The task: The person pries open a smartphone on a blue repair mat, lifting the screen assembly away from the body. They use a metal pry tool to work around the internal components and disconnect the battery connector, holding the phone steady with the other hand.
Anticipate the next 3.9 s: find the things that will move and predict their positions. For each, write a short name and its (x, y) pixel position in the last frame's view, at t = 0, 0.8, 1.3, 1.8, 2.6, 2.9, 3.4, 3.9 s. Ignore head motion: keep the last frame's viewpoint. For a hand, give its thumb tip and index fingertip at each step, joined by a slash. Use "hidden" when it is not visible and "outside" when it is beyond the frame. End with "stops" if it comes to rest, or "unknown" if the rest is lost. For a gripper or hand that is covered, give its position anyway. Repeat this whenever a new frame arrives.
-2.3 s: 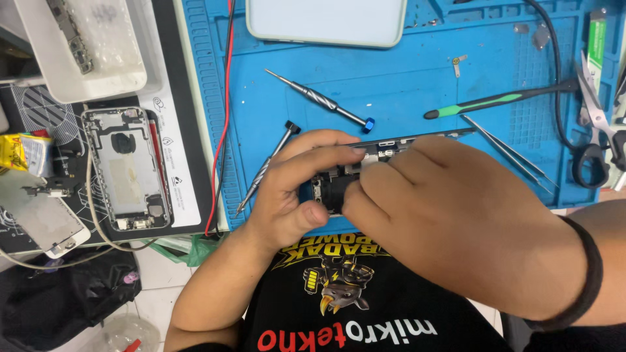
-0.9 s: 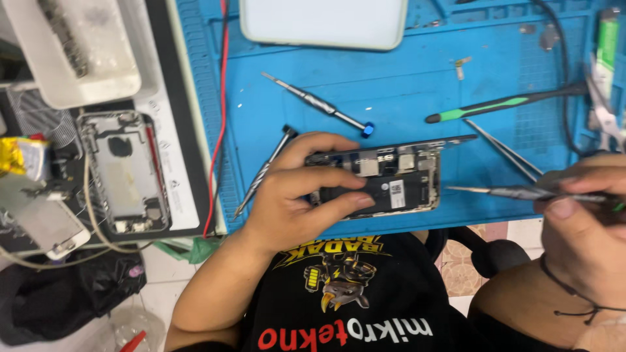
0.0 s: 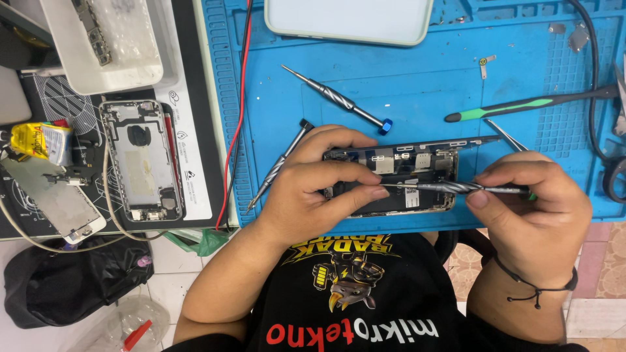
silver screwdriver with green cap: (460, 188) (455, 188) (452, 185) (466, 186) (437, 170) (430, 170) (405, 167) (406, 164)
left hand: (378, 197)/(375, 180) (378, 199)/(375, 182) (377, 199)/(375, 181) (380, 203)/(373, 179) (353, 174)/(368, 172) (355, 174)/(368, 174) (365, 179)/(370, 176) (368, 182)/(368, 176)
right hand: (471, 193)/(494, 180) (466, 193)/(485, 181) (465, 189)/(480, 181) (477, 189)/(498, 181) (451, 182)/(464, 170) (444, 183)/(454, 169) (438, 196)/(445, 178) (428, 182)/(465, 175)

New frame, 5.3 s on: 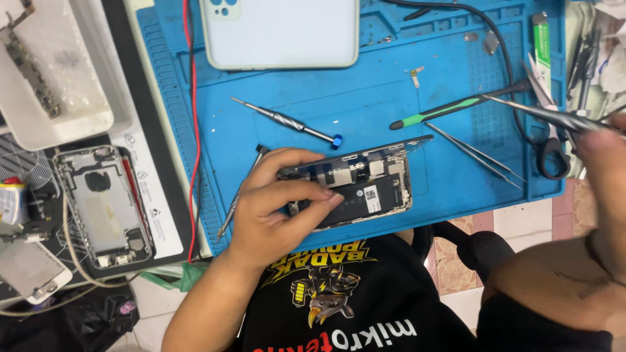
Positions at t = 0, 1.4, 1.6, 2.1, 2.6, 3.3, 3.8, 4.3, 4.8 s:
silver screwdriver with green cap: (562, 119) (491, 127) (458, 172) (426, 191) (420, 194) (420, 195) (418, 196) (419, 196) (508, 116)
left hand: (335, 202)/(325, 192) (338, 205)/(330, 186) (341, 205)/(335, 185) (340, 200)/(336, 184) (342, 208)/(335, 187) (340, 209)/(334, 192) stops
right hand: (542, 161)/(559, 145) (511, 128)/(517, 123) (477, 176)/(487, 165) (430, 196)/(448, 179) (427, 204)/(448, 183) (430, 201)/(447, 182) (425, 202)/(445, 184) (427, 203)/(447, 183) (520, 131)/(535, 123)

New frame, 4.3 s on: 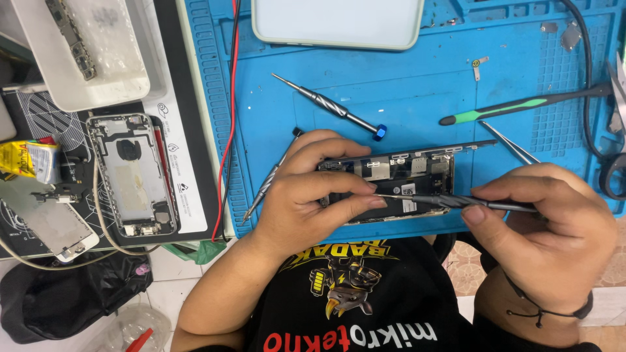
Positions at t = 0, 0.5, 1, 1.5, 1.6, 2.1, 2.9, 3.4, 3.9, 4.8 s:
silver screwdriver with green cap: (460, 201) (577, 123) (499, 131) (507, 113) (510, 116) (566, 122) (540, 146) (569, 146) (572, 150) (515, 133)
left hand: (376, 208)/(370, 189) (372, 201)/(367, 186) (372, 195)/(367, 178) (369, 195)/(364, 181) (369, 196)/(365, 182) (366, 209)/(367, 198) (369, 215)/(368, 202) (365, 215)/(364, 199) stops
right hand: (468, 210)/(495, 192) (589, 142)/(610, 135) (504, 160)/(503, 114) (518, 146)/(493, 92) (526, 146)/(499, 95) (578, 141)/(573, 109) (528, 151)/(542, 132) (559, 166)/(557, 145) (597, 160)/(552, 142) (498, 140)/(490, 92)

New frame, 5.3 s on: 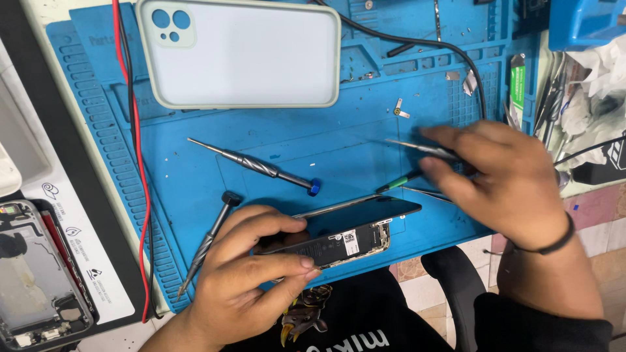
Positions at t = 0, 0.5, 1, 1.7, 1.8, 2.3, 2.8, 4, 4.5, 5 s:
silver screwdriver with green cap: (440, 153) (441, 149) (458, 170) (403, 240) (396, 240) (383, 245) (381, 246) (386, 247) (474, 247) (415, 244)
left hand: (316, 274)/(309, 260) (320, 285)/(310, 263) (320, 279)/(312, 254) (323, 266)/(318, 242) (324, 265)/(319, 241) (323, 262)/(318, 243) (322, 265)/(316, 246) (323, 272)/(315, 247) (302, 243)/(285, 201) (305, 230)/(298, 220)
right hand: (429, 162)/(432, 130) (439, 155)/(449, 145) (451, 181)/(466, 161) (401, 252)/(412, 228) (393, 254)/(403, 231) (382, 260)/(391, 234) (381, 261)/(389, 234) (385, 260)/(392, 234) (493, 270)/(491, 244) (460, 282)/(435, 257)

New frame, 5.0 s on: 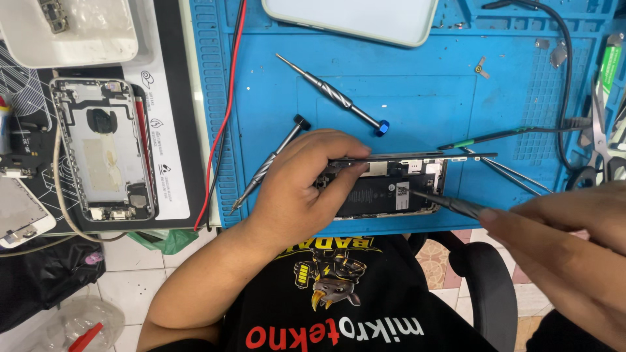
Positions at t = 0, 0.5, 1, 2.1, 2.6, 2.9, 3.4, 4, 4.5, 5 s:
opened smartphone: (381, 186) (380, 186) (377, 185) (357, 190) (381, 187) (383, 185) (384, 183) (383, 183) (379, 187) (385, 185)
silver screwdriver with green cap: (468, 209) (423, 177) (393, 171) hidden (517, 227) (525, 219) (505, 218) (494, 211) outside (548, 49)
left hand: (362, 169)/(361, 153) (360, 164)/(362, 145) (360, 164)/(362, 143) (354, 163)/(359, 142) (361, 164)/(358, 143) (358, 164)/(354, 143) (356, 165)/(350, 141) (354, 168)/(349, 148) (348, 174)/(343, 157) (344, 192)/(341, 174)
right hand: (509, 255)/(489, 221) (447, 195)/(445, 174) (421, 191)/(421, 171) (430, 198)/(421, 183) (522, 259)/(526, 215) (537, 238)/(547, 215) (518, 262)/(512, 230) (505, 229)/(511, 203) outside (497, 94)/(517, 82)

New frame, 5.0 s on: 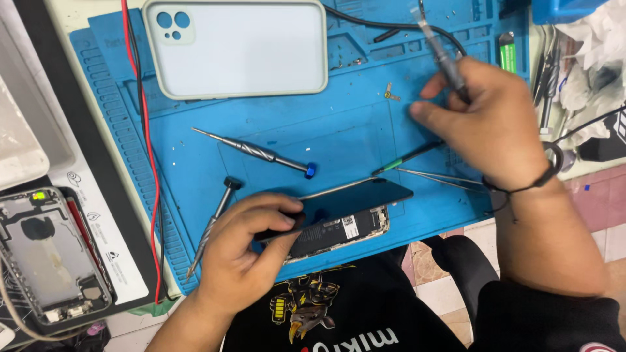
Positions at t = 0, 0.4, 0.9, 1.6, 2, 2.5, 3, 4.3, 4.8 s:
silver screwdriver with green cap: (447, 65) (416, 64) (425, 70) (464, 73) (382, 255) (352, 247) (485, 182) (464, 174) (464, 174)
small L-shaped metal bracket: (389, 94) (389, 94) (389, 94) (430, 107) (397, 165) (359, 229) stops
left hand: (295, 233)/(284, 220) (294, 239)/(286, 224) (292, 240)/(286, 224) (300, 234)/(286, 220) (303, 218)/(288, 205) (305, 211)/(294, 196) (298, 208)/(283, 192) (298, 192)/(286, 166) (297, 196)/(286, 174)
right hand: (416, 111)/(431, 96) (398, 111)/(410, 98) (406, 121)/(417, 100) (441, 125)/(452, 121) (430, 251)/(411, 231) (395, 235)/(375, 219) (476, 195)/(490, 186) (375, 202)/(357, 203) (370, 201)/(357, 206)

